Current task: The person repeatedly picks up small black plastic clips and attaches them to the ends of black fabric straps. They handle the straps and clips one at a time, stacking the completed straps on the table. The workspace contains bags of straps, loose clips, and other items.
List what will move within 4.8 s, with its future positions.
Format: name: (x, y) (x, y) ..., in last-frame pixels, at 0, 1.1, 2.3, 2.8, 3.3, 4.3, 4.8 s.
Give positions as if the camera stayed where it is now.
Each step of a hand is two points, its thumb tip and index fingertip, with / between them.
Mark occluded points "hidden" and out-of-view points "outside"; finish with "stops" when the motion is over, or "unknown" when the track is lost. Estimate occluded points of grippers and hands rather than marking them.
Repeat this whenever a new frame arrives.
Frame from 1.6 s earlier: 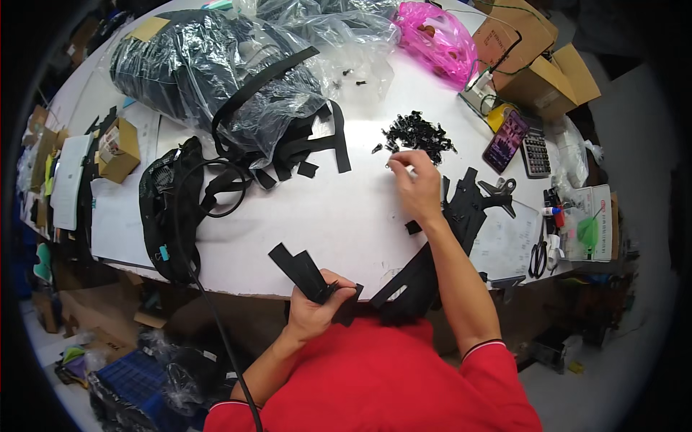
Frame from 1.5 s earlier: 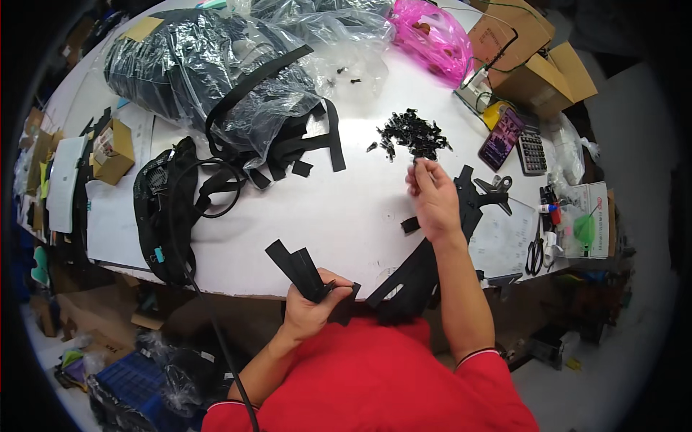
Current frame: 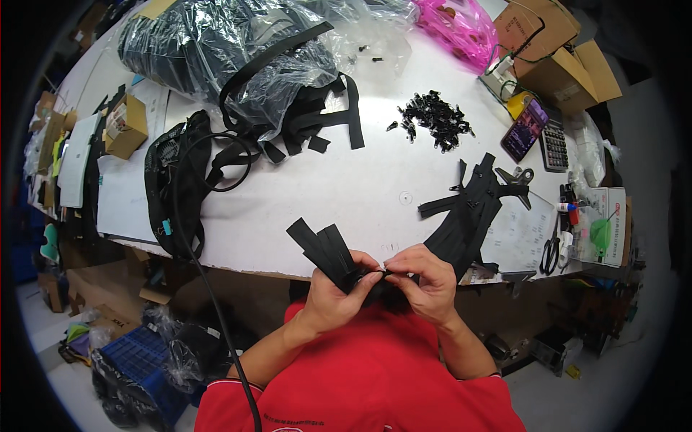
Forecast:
bunch of black fabric straps: (330, 255) (322, 254) (322, 253) (319, 252) (321, 268) (318, 256) (346, 245)
small black clip: (385, 271) (380, 267) (378, 263) (373, 262) (369, 265) (370, 265) hidden
left hand: (376, 274)/(374, 267) (366, 267)/(374, 260) (364, 264)/(373, 255) (360, 264)/(368, 256) (357, 269)/(363, 259) (359, 267)/(355, 264) (373, 270)/(373, 272)
right hand: (389, 276)/(392, 266) (381, 275)/(381, 271) (376, 270)/(380, 268) (371, 270)/(377, 269) (369, 269)/(376, 267) (373, 272)/(379, 264) (379, 278)/(382, 275)

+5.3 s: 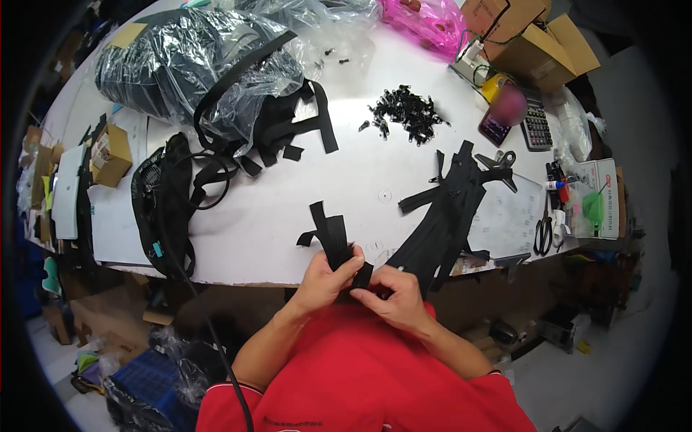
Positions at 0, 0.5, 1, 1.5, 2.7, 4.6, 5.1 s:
bunch of black fabric straps: (333, 240) (340, 252) (326, 272) (295, 264) (310, 256) (318, 265) (318, 263)
black fabric strap: (363, 276) (366, 258) (370, 261) (400, 256) hidden hidden hidden
black fabric strap: hidden hidden hidden hidden (343, 269) (369, 290) (368, 290)
small black clip: (364, 126) (364, 126) (364, 126) (364, 126) (364, 126) (369, 268) (368, 268)
left hand: (359, 255)/(360, 261) (364, 264)/(375, 252) (377, 282)/(363, 277) (329, 291)/(329, 276) (339, 261)/(337, 260) (363, 277)/(359, 268) (362, 276)/(358, 267)
right hand: (358, 293)/(370, 289) (428, 227)/(438, 208) (384, 261)/(383, 245) (474, 223)/(477, 208) (371, 180)/(367, 171) (380, 271)/(376, 262) (379, 271)/(376, 262)

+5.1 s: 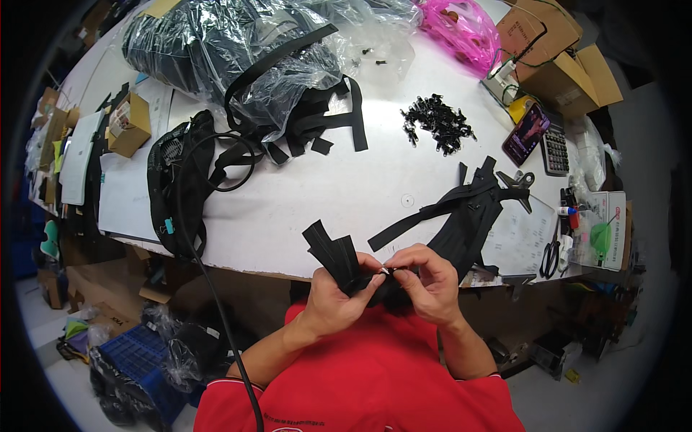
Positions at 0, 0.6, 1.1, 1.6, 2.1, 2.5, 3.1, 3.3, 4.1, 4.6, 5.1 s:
bunch of black fabric straps: (337, 259) (336, 260) (331, 257) (333, 253) (328, 256) (325, 255) (322, 266) (331, 264) (339, 271) (320, 268) (340, 258)
black fabric strap: (384, 292) (380, 289) (376, 286) (377, 286) (376, 284) (375, 282) (373, 284) (375, 287) (385, 261) (414, 266) hidden
left hand: (380, 277)/(377, 267) (376, 274)/(378, 262) (371, 269)/(377, 259) (373, 272)/(382, 264) (369, 272)/(376, 261) (367, 269)/(374, 257) (365, 273)/(366, 267) (371, 273)/(368, 270) (387, 286)/(370, 273) (347, 293)/(350, 282) (374, 283)/(385, 269)
right hand: (397, 274)/(395, 264) (396, 278)/(395, 273) (384, 276)/(382, 273) (387, 279)/(385, 279) (378, 278)/(382, 274) (376, 270)/(380, 272) (377, 274)/(382, 267) (377, 278)/(381, 269) (412, 271)/(407, 255) (478, 242)/(484, 229) (406, 281)/(409, 262)

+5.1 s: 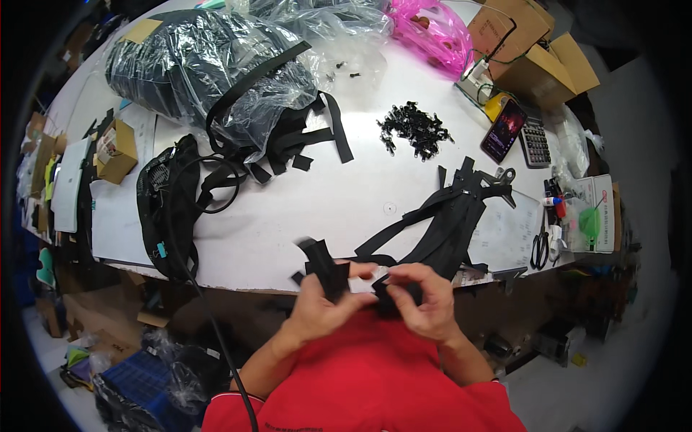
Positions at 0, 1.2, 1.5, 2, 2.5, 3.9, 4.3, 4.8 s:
bunch of black fabric straps: (327, 271) (310, 277) (313, 264) (328, 258) (332, 261) (323, 260) (318, 264) (325, 279)
black fabric strap: (384, 292) (358, 305) (358, 285) (382, 290) (383, 293) (367, 293) stops
small black clip: hidden (388, 168) (392, 193) (384, 268) (385, 271) (374, 274) stops
left hand: (362, 292)/(371, 277) (346, 299)/(350, 294) (351, 279)/(354, 274) (376, 277)/(373, 268) (378, 282)/(372, 272) (361, 275)/(370, 267) (358, 275)/(363, 264) (357, 277)/(364, 269)
right hand: (393, 287)/(393, 269) (396, 170)/(395, 163) (404, 195)/(399, 188) (393, 272)/(389, 263) (393, 276)/(389, 265) (375, 281)/(375, 281) (370, 281)/(372, 275) (367, 279)/(371, 281)

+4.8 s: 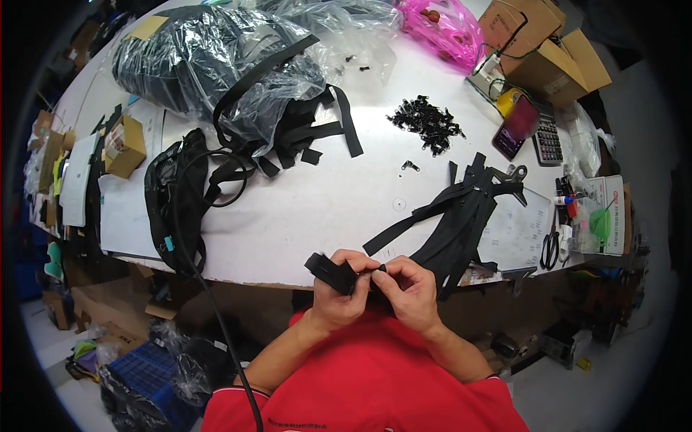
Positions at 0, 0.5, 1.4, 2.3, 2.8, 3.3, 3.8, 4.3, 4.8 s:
bunch of black fabric straps: (333, 274) (322, 275) (363, 263) (323, 262) (332, 264) (337, 272) (340, 272) (334, 266) (340, 270)
black fabric strap: hidden hidden hidden (372, 285) (379, 287) (391, 296) (390, 299) (381, 291) (382, 290)
small black clip: (411, 165) (411, 165) (411, 165) (407, 165) (413, 239) (394, 278) (393, 280) (388, 272) (385, 274)
left hand: (366, 273)/(373, 265) (364, 275)/(366, 274) (383, 279)/(397, 273) (364, 275)/(366, 271) (371, 278)/(376, 274) (383, 286)/(380, 272) (386, 283)/(381, 275) (373, 273)/(380, 265) (376, 278)/(384, 268)
right hand: (376, 275)/(379, 277) (377, 274)/(382, 268) (408, 270)/(410, 244) (414, 167)/(416, 162) (419, 238)/(409, 224) (400, 283)/(397, 268) (397, 290)/(398, 279) (388, 282)/(389, 277) (390, 279)/(390, 275)

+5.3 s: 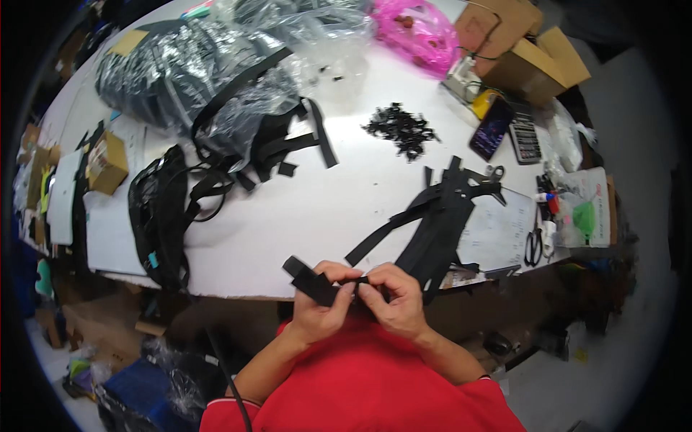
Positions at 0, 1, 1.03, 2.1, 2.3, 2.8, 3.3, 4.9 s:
bunch of black fabric straps: (314, 283) (337, 261) (339, 263) (304, 265) (299, 270) (306, 268) (318, 274) (320, 276)
black fabric strap: (359, 295) (354, 259) (355, 260) hidden hidden hidden hidden hidden
small black clip: hidden hidden hidden hidden (366, 129) (369, 233) (364, 281) (362, 280)
left hand: (350, 286)/(356, 277) (350, 273)/(366, 260) (352, 275)/(367, 262) (334, 273)/(336, 277) (332, 282)/(334, 278) (340, 280)/(343, 275) (353, 285)/(352, 277) (350, 284)/(358, 274)
right hand: (361, 287)/(366, 285) (454, 223)/(465, 211) (444, 230)/(453, 215) (382, 140)/(382, 135) (369, 134)/(371, 129) (379, 231)/(370, 228) (374, 287)/(375, 275) (363, 287)/(364, 286)

